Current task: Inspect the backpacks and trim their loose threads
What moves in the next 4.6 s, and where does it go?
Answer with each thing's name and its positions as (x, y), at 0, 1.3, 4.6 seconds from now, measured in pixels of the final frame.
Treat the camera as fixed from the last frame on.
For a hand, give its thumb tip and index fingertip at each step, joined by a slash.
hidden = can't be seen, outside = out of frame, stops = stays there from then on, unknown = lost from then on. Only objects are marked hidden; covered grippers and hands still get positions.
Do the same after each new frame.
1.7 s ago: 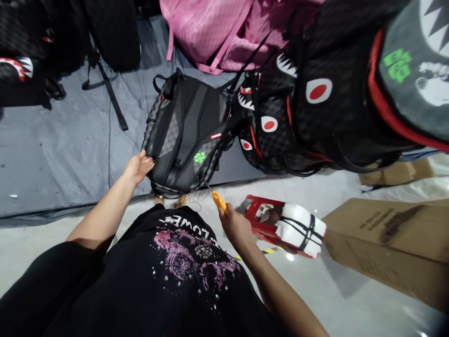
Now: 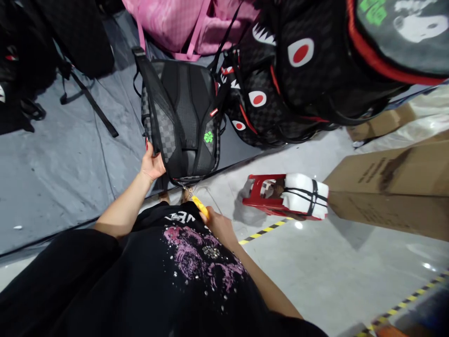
black checkered shark backpack: (182, 119) (202, 95) (154, 111)
yellow thread snips: (199, 205) (214, 196) (209, 179)
left hand: (148, 142)/(170, 144) (191, 139)/(174, 118) (155, 94)/(148, 117)
right hand: (203, 215)/(206, 214) (214, 204)/(213, 199) (217, 159)/(217, 174)

